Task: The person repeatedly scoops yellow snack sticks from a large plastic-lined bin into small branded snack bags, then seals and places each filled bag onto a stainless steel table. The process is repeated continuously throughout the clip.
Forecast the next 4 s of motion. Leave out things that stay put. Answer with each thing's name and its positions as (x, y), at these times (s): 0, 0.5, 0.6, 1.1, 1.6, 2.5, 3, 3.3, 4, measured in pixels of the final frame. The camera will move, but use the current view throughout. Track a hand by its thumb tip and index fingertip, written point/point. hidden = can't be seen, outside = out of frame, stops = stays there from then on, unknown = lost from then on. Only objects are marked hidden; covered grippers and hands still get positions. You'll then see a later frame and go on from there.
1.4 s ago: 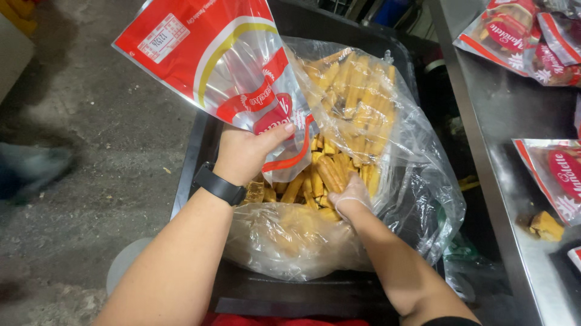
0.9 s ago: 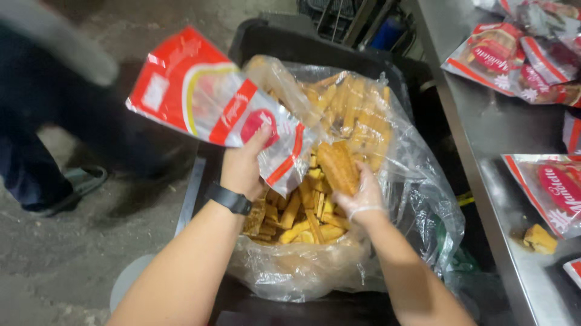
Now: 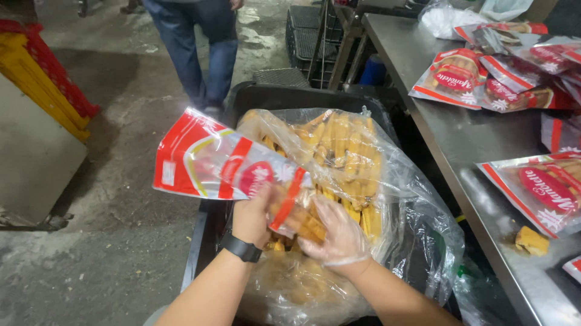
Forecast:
red and clear branded snack bag: (231, 169) (235, 166) (237, 167) (252, 170) (253, 170) (246, 167) (242, 167) (246, 167) (272, 174)
handful of yellow snack sticks: (298, 216) (296, 209) (296, 209) (304, 208) (302, 198) (309, 202) (334, 233) (330, 235) (342, 232)
left hand: (268, 186)/(274, 182) (272, 191)/(274, 180) (272, 188)/(273, 177) (290, 202)/(290, 188) (276, 193)/(287, 190) (271, 193)/(282, 184) (278, 194)/(280, 191) (278, 191)/(278, 185) (301, 210)/(301, 201)
right hand: (303, 242)/(316, 196) (313, 232)/(315, 198) (316, 229)/(312, 202) (317, 227)/(317, 200) (323, 231)/(329, 214) (336, 228)/(334, 202) (340, 206)/(330, 201) (336, 210)/(321, 212) (344, 213)/(330, 199)

